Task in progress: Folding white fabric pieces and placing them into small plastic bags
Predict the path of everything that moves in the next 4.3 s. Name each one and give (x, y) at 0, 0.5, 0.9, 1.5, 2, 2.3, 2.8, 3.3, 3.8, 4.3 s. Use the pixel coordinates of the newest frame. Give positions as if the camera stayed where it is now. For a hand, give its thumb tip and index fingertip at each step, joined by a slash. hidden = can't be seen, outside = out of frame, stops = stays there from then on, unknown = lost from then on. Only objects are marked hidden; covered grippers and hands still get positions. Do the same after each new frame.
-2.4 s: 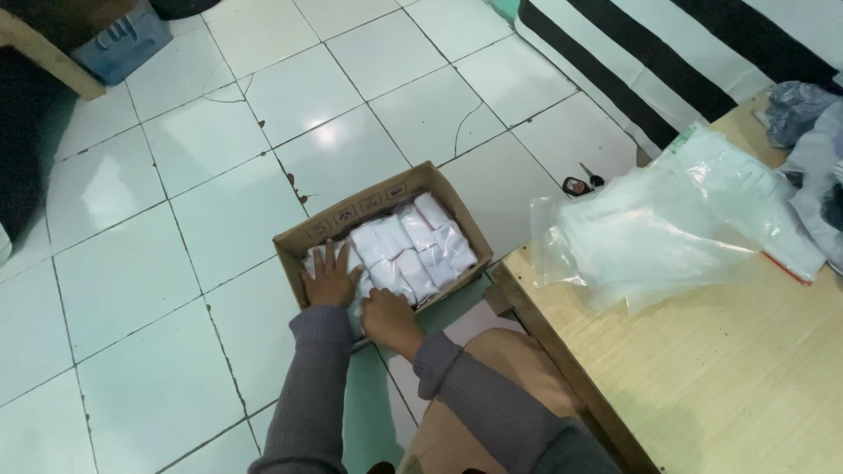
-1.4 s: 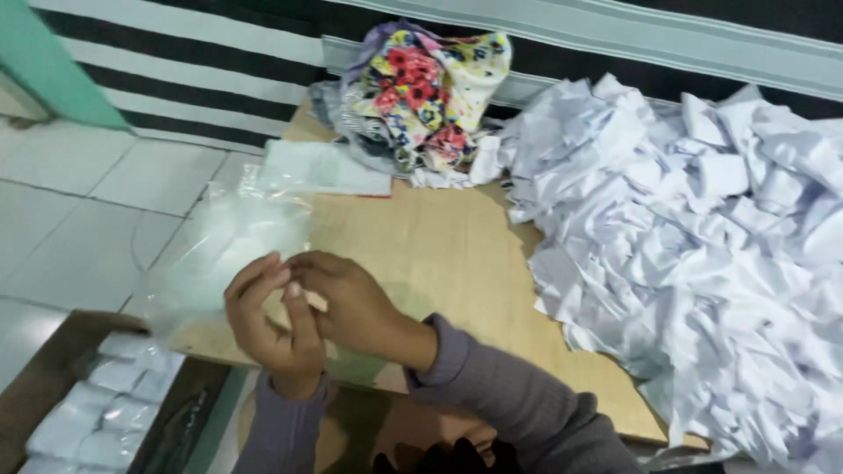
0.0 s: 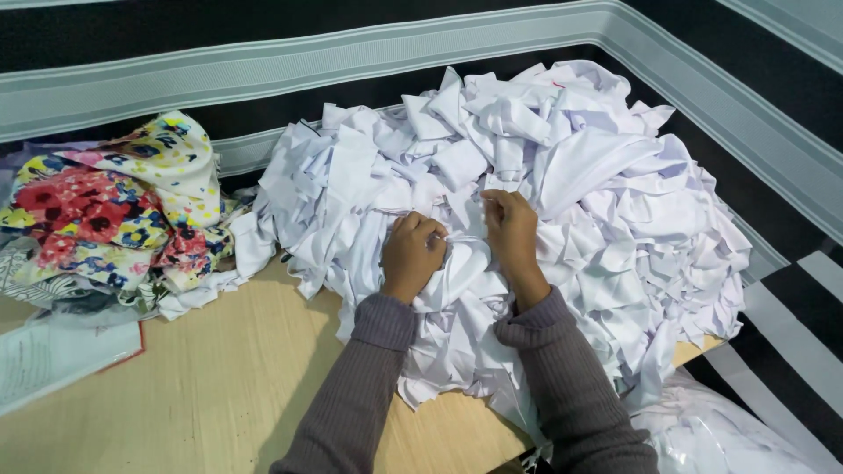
white tapered fabric piece: hidden (441, 219) (432, 216) (481, 205) (430, 289) (384, 314) (235, 414) (224, 426) (219, 412) (218, 417)
left hand: (436, 239)/(441, 237) (438, 241)/(433, 242) (422, 230)/(416, 216) (413, 216)/(406, 225) (443, 237)/(433, 256) (355, 260)/(351, 281) (212, 349)/(209, 372) (177, 412)/(176, 413) (145, 433)/(137, 418) (124, 430)/(117, 421)
right hand: (489, 204)/(484, 195) (446, 205)/(440, 183) (448, 197)/(451, 195) (545, 183)/(543, 182) (444, 265)/(442, 237) (428, 321)/(423, 303) (288, 400)/(275, 385) (295, 382)/(303, 372) (310, 352)/(320, 343) (313, 359)/(314, 335)

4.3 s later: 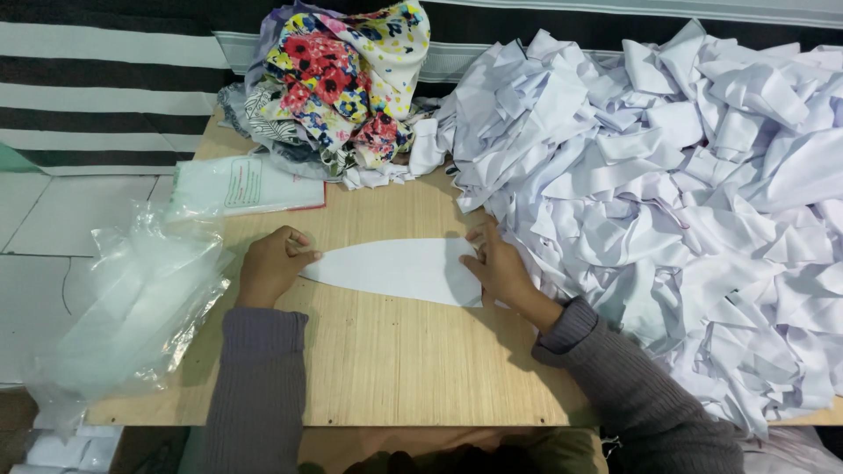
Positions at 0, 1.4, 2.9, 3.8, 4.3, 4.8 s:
white tapered fabric piece: (395, 270) (427, 277) stops
white tapered fabric piece: hidden (624, 170) (498, 175) (402, 240) (401, 261) (400, 266)
left hand: (312, 255)/(307, 247) (585, 216)/(589, 206) (397, 143)/(392, 167) (326, 245)/(320, 225) (310, 261)/(319, 264) (310, 267)/(321, 274)
right hand: (465, 260)/(472, 240) (667, 183)/(670, 154) (587, 195)/(587, 184) (472, 238)/(476, 225) (479, 283)/(470, 281) (481, 281)/(475, 283)

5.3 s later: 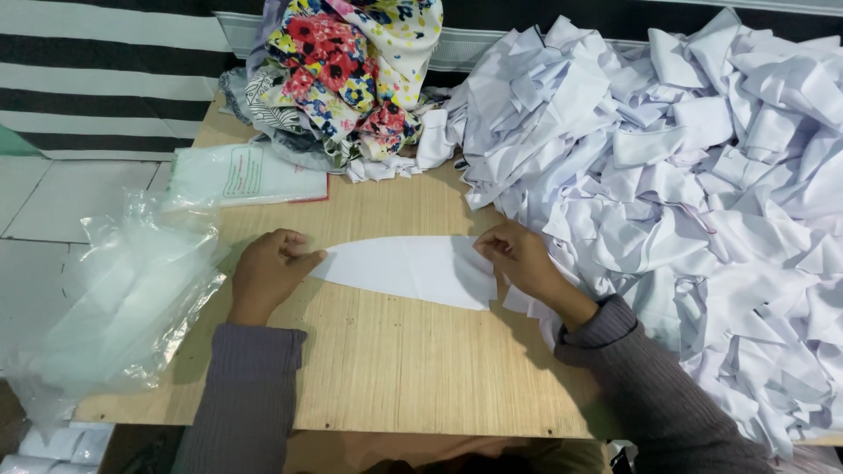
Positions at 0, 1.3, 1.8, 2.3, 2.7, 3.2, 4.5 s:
left hand: (319, 257)/(306, 251) (312, 263)/(304, 261) (308, 264)/(297, 260) (321, 263)/(308, 260) (318, 251)/(298, 235) (370, 256)/(362, 242) (368, 265)/(354, 268)

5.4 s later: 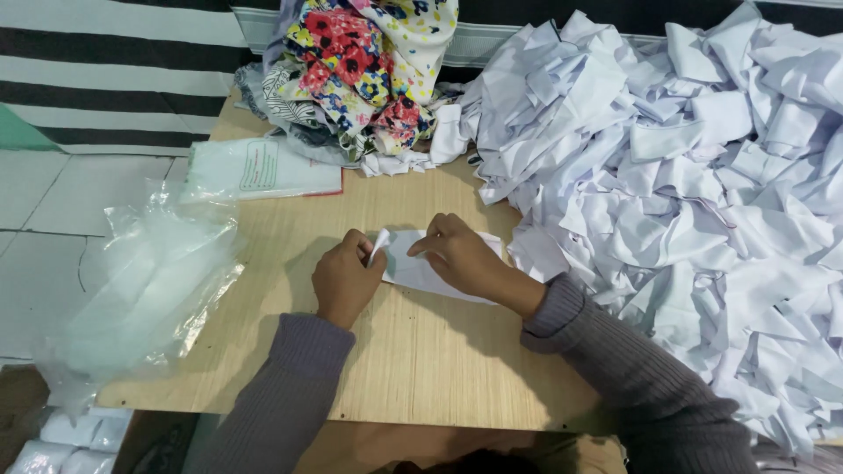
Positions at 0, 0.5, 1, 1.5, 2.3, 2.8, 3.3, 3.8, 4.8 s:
white tapered fabric piece: (416, 265) (425, 268) (434, 269) (433, 268) (427, 266) (439, 269) (448, 273) stops
left hand: (380, 256)/(369, 256) (397, 261)/(389, 254) (399, 274)/(400, 259) (399, 276)/(403, 260) (405, 264)/(380, 263) (408, 274)/(401, 261) (414, 280)/(415, 267) (416, 282)/(420, 271) (427, 273)/(405, 270)
right hand: (429, 255)/(418, 251) (420, 258)/(407, 248) (417, 242)/(415, 223) (415, 245)/(413, 222) (415, 252)/(411, 242) (419, 253)/(416, 245) (421, 239)/(426, 234) (430, 245)/(428, 228) (427, 247)/(423, 237)

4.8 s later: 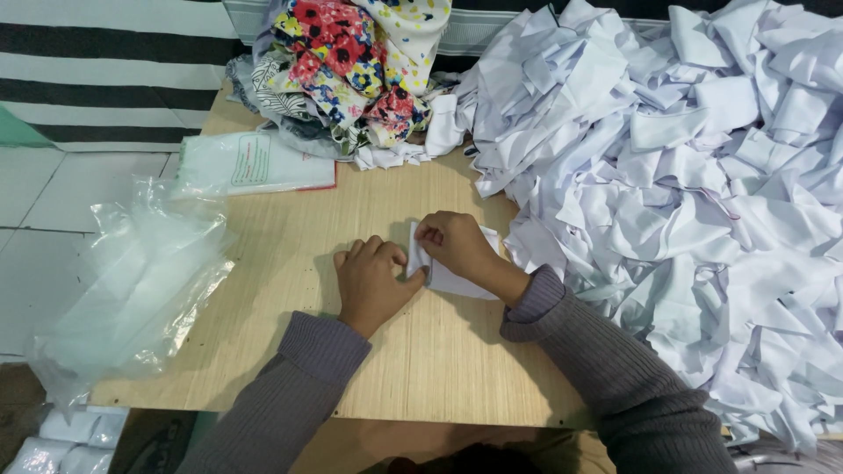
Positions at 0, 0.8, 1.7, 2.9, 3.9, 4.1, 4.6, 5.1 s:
white tapered fabric piece: (445, 269) (457, 270) (464, 267) (464, 259) (422, 264) (408, 274) (403, 280) (400, 284)
left hand: (423, 270)/(401, 267) (427, 280)/(426, 273) (446, 289)/(441, 280) (394, 255)/(390, 240) (397, 245)/(389, 234) (396, 266)/(385, 243) (379, 254)/(375, 243) (383, 306)/(381, 288)
right hand: (423, 243)/(419, 233) (419, 234)/(427, 214) (439, 243)/(439, 216) (431, 246)/(443, 247) (396, 300)/(387, 291) (396, 315)/(392, 308) (403, 319)/(401, 315) (406, 299)/(400, 292)

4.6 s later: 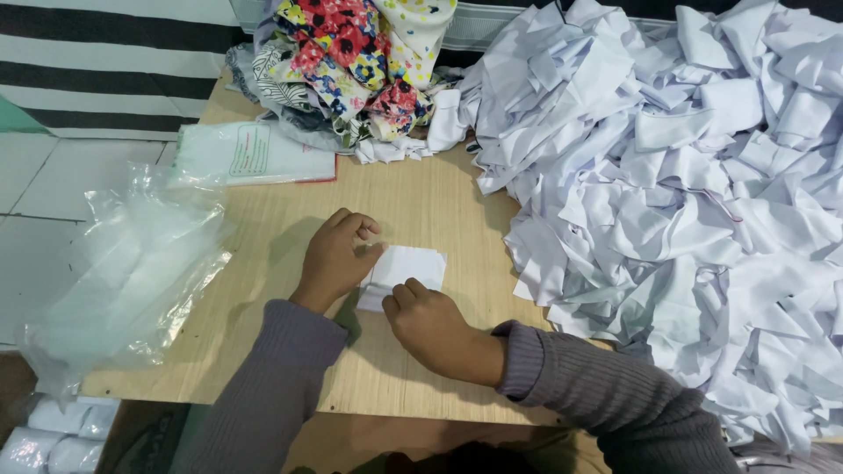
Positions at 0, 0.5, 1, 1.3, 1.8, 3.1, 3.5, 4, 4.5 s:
white tapered fabric piece: (403, 274) (400, 278) (400, 276) (400, 277) (397, 273) (409, 261) (410, 265) (407, 247) (407, 207)
left hand: (380, 248)/(375, 236) (383, 300)/(381, 282) (382, 277)/(383, 270) (381, 274)/(380, 270) (380, 283)/(380, 277) (394, 255)/(389, 241) (399, 264)/(387, 255) (396, 242)/(385, 221) (381, 205)/(372, 196)
right hand: (402, 313)/(400, 309) (406, 293)/(400, 286) (410, 280)/(407, 271) (415, 274)/(410, 270) (409, 280)/(406, 279) (420, 263)/(427, 250) (416, 271)/(421, 258) (416, 249)/(415, 236) (427, 202)/(427, 179)

